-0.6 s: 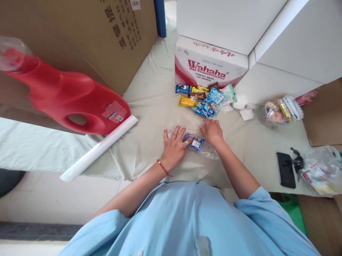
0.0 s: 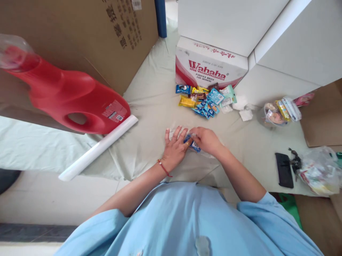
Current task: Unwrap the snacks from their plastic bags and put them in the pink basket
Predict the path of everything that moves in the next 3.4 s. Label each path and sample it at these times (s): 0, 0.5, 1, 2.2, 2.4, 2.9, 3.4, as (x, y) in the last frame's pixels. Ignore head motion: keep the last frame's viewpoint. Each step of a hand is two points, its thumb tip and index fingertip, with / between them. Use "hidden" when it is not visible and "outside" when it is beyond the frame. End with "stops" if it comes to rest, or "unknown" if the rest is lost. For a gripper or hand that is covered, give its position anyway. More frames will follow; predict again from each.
clear plastic wrap sheet: (192, 142) (186, 140) (182, 142) (196, 144) (195, 145) (195, 144) (187, 138)
blue and orange snack packet: (192, 143) (187, 143) (187, 144) (196, 144) (192, 142) (191, 142) (187, 138)
left hand: (187, 144)/(193, 142) (177, 134)/(180, 122) (155, 137)/(159, 137) (192, 150)/(198, 142) (193, 151)/(197, 144) (191, 151)/(195, 143) (191, 153)/(194, 150)
right hand: (193, 137)/(190, 136) (190, 147)/(183, 143) (193, 148)/(183, 145) (203, 146)/(197, 142) (204, 150)/(205, 145) (200, 158)/(201, 158) (192, 133)/(191, 134)

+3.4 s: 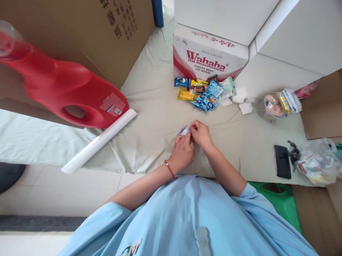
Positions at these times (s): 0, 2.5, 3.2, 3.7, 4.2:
clear plastic wrap sheet: (185, 131) (263, 122) stops
blue and orange snack packet: (185, 132) (263, 122) stops
clear plastic wrap sheet: (227, 102) (229, 105) (212, 143) (215, 146) (202, 148)
right hand: (191, 126)/(190, 127) (228, 110)/(226, 111) (224, 146)/(223, 149) (217, 151)/(217, 151) (227, 150)/(220, 154)

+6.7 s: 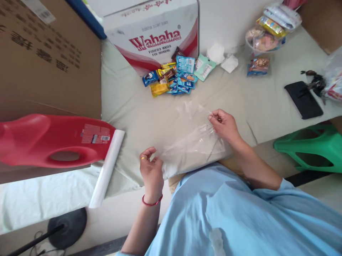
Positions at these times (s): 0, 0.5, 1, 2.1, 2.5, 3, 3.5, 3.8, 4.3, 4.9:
clear plastic wrap sheet: (192, 139) (197, 133) (197, 128) (196, 134) stops
mint green snack packet: (204, 68) (204, 68) (204, 68) (204, 68) (202, 67) (189, 114) (192, 127) stops
light blue biscuit packets: (185, 65) (185, 65) (185, 65) (185, 65) (185, 65) (185, 65) (185, 65) (185, 65) (179, 66) (188, 73)
left hand: (159, 158)/(152, 149) (175, 123)/(174, 127) (172, 129)/(170, 123) (174, 127)/(171, 116) stops
right hand: (208, 116)/(210, 118) (214, 117)/(214, 121) (218, 116)/(217, 115) (199, 100)/(196, 103) (205, 73)/(200, 73) (203, 114)/(191, 116) (193, 140)/(183, 130) (189, 114)/(184, 110) (182, 72)/(178, 66) (198, 90)/(188, 84)

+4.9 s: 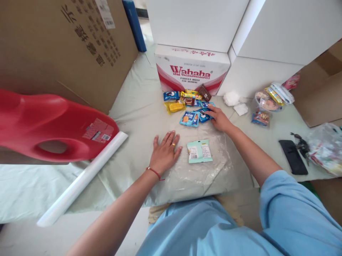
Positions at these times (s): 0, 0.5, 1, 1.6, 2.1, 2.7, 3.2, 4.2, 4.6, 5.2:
clear plastic wrap sheet: (200, 160) (200, 160) (200, 160) (200, 160) (200, 160) (200, 160) (200, 160) (197, 151) stops
small dark blue snack packet: (203, 116) (201, 115) (204, 113) (205, 110) (208, 110) (197, 150) (201, 150) stops
light blue biscuit packets: (207, 106) (218, 109) stops
right hand: (210, 121)/(202, 113) (206, 124)/(198, 120) (198, 126)/(192, 124) (204, 116)/(202, 112) (213, 112)/(210, 110) (199, 146)/(195, 142) (209, 169)/(203, 157) (213, 146)/(211, 147) (212, 144)/(212, 145) (210, 147)/(208, 145)

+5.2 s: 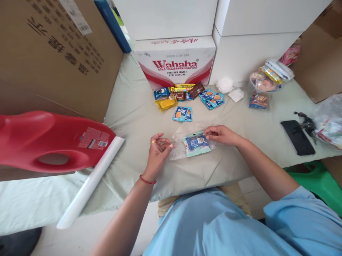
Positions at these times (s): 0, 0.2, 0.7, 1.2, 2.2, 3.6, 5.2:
left hand: (173, 145)/(163, 134) (180, 151)/(173, 136) (172, 144)/(166, 139) (159, 144)/(153, 136) (194, 153)/(196, 142) (194, 154)/(197, 141) (173, 141)/(171, 142)
right hand: (205, 139)/(203, 137) (206, 137)/(205, 136) (210, 135)/(208, 135) (193, 145)/(187, 145) (192, 125)/(193, 117) (190, 125)/(192, 124) (198, 151)/(189, 151)

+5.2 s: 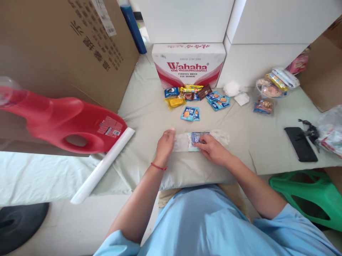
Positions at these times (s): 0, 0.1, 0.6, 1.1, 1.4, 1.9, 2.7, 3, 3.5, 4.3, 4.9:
clear plastic wrap sheet: (198, 141) (200, 141) (208, 138) (207, 140) (200, 137) (189, 137) (206, 151) (218, 157) (232, 141) (254, 115) (254, 115)
mint green snack packet: (198, 142) (199, 142) (202, 137) (202, 140) (199, 139) (189, 138) (206, 151) (218, 157) (232, 141) (254, 115) (254, 115)
left hand: (178, 137)/(177, 138) (180, 141)/(177, 142) (201, 145)/(205, 140) (203, 147)/(208, 138) (203, 148)/(207, 142) (178, 153)/(185, 154) (203, 148)/(202, 146) (217, 155)/(214, 153) (193, 149)/(192, 149) (191, 153)/(196, 154) (193, 139)/(196, 139)
right hand: (201, 148)/(193, 147) (202, 149)/(193, 148) (210, 157)/(201, 157) (220, 143)/(220, 141) (207, 134)/(209, 135) (183, 146)/(188, 140) (211, 146)/(207, 141) (219, 154)/(217, 152) unknown

